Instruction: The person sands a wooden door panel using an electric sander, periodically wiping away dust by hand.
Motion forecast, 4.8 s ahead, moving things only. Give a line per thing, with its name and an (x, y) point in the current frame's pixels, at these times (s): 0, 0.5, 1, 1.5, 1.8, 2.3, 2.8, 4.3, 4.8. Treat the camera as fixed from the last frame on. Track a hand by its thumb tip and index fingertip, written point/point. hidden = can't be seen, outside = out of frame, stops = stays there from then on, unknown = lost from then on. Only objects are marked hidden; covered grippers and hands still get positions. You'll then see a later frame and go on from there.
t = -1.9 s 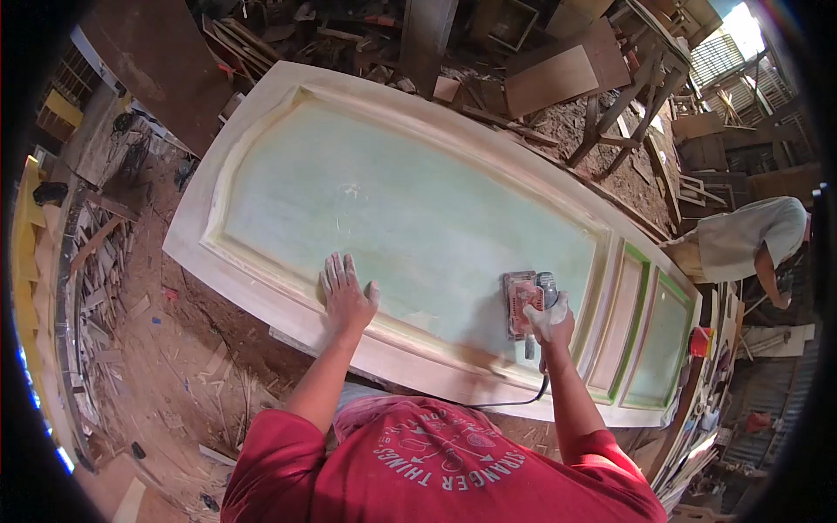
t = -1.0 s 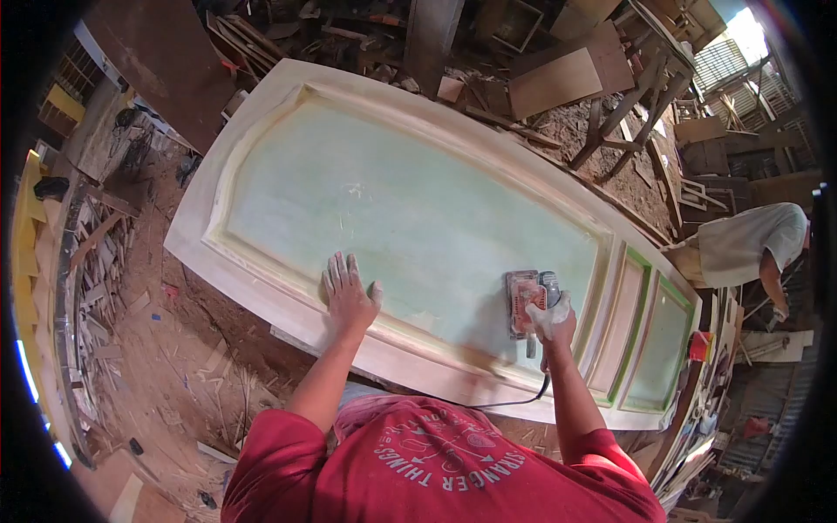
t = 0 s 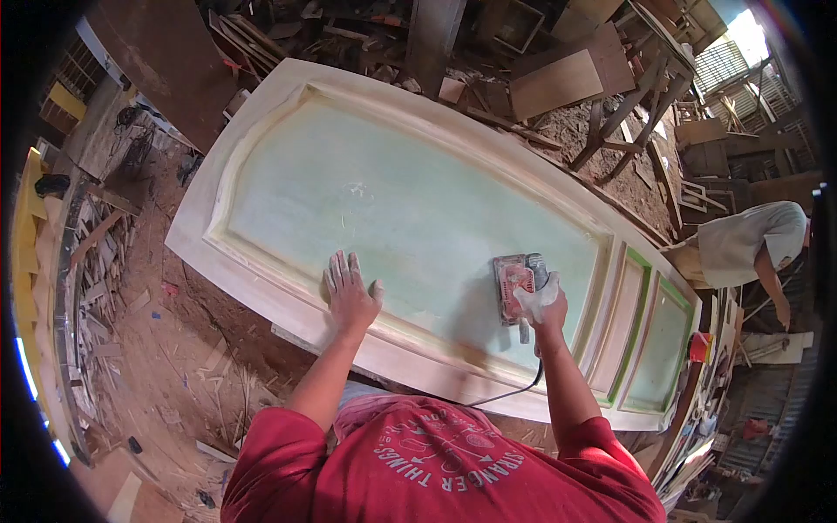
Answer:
red and gray electric sander: (518, 286) (521, 283) (514, 276) (523, 282) (506, 272) (469, 259) (516, 286) (561, 257) (571, 294)
right hand: (520, 292)/(544, 285) (523, 288)/(546, 283) (518, 279)/(541, 274) (525, 284)/(549, 280) (507, 276)/(533, 269) (469, 263)/(495, 252) (517, 289)/(541, 286) (562, 256)/(582, 261) (572, 293)/(595, 298)

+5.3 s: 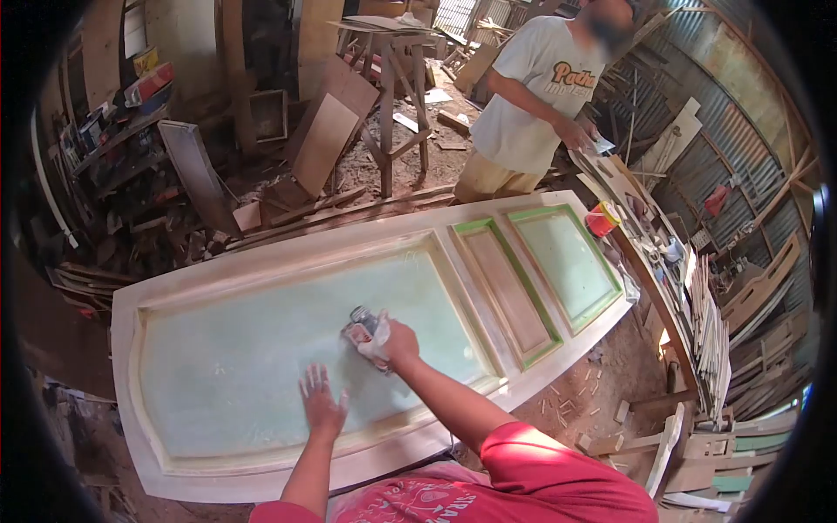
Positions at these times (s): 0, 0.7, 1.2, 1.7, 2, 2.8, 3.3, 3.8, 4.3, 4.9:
red and gray electric sander: (366, 336) (347, 373) (357, 394) (360, 405) (363, 417) (357, 413) (355, 400) (358, 406) (352, 391) (326, 355)
left hand: (346, 392)/(321, 367) (333, 344)/(324, 350) (329, 355)/(326, 361) (333, 374)/(326, 359) (326, 380)/(327, 386) (321, 387)/(325, 394) (334, 367)/(333, 367) (334, 370)/(332, 369) (335, 363)/(334, 363) (307, 350)/(292, 340)
right hand: (363, 341)/(383, 323) (339, 390)/(353, 369) (359, 405)/(347, 380) (361, 413)/(351, 393) (362, 424)/(353, 398) (360, 430)/(367, 399) (352, 420)/(368, 383) (362, 412)/(355, 390) (352, 411)/(353, 370) (326, 360)/(336, 337)

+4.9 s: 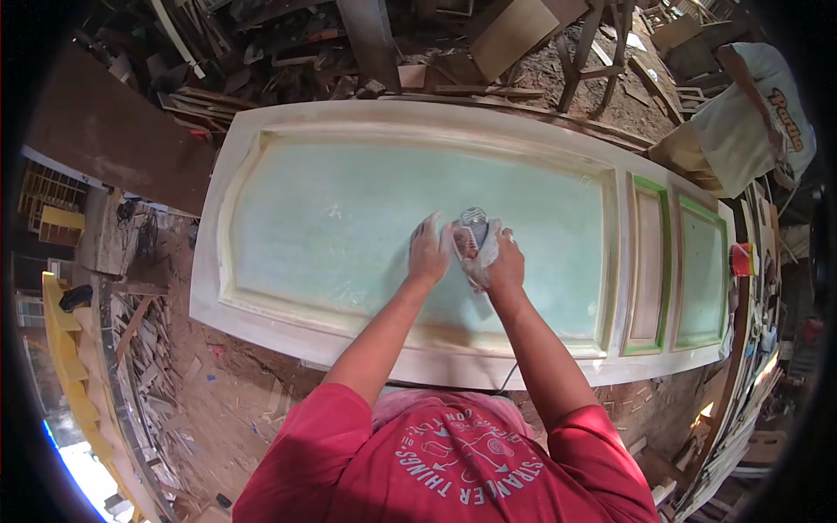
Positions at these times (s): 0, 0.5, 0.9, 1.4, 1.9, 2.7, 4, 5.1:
red and gray electric sander: (472, 243) (589, 268) (586, 269) (485, 232) (436, 238) (300, 221) (498, 267) (529, 264)
left hand: (451, 228)/(437, 211) (502, 224)/(487, 188) (515, 257)/(513, 219) (389, 255)/(361, 226) (366, 215)/(342, 187) (271, 240)/(250, 215) (314, 261)/(289, 234) (376, 287)/(357, 248)
right hand: (470, 250)/(491, 229) (587, 269)/(614, 261) (589, 269)/(613, 261) (481, 235)/(507, 217) (428, 237)/(461, 222) (294, 225)/(319, 204) (494, 264)/(533, 261) (526, 260)/(560, 255)

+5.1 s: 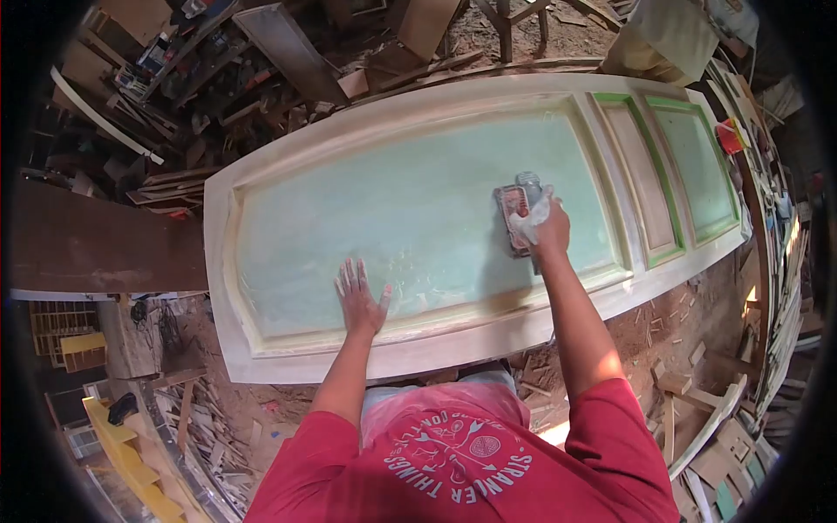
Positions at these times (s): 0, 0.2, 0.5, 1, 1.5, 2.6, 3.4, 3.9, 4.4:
red and gray electric sander: (521, 213) (466, 216) (376, 228) (256, 252) (277, 239) (586, 198) (442, 199) (383, 254) (541, 217)
left hand: (389, 288)/(358, 259) (374, 270)/(345, 240) (322, 254)/(296, 228) (270, 291)/(247, 276) (286, 286)/(261, 271) (518, 276)/(515, 237) (365, 231)/(339, 207) (338, 261)/(307, 248) (455, 250)/(428, 218)
right hand: (516, 210)/(547, 193) (465, 216)/(493, 196) (375, 229)/(397, 206) (251, 256)/(263, 234) (279, 248)/(286, 222) (588, 191)/(616, 184) (442, 210)/(467, 181) (388, 278)/(398, 242) (537, 219)/(568, 201)

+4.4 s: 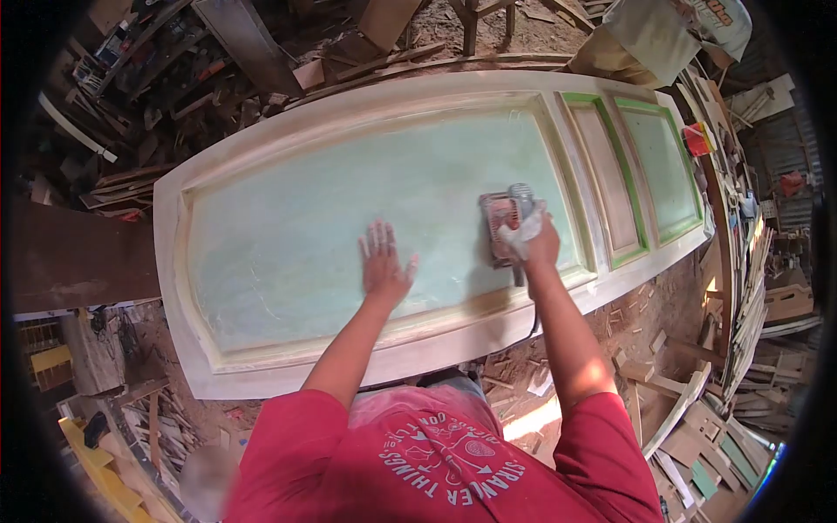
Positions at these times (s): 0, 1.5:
red and gray electric sander: (507, 224) (268, 298)
right hand: (503, 226)/(536, 207) (276, 316)/(281, 280)

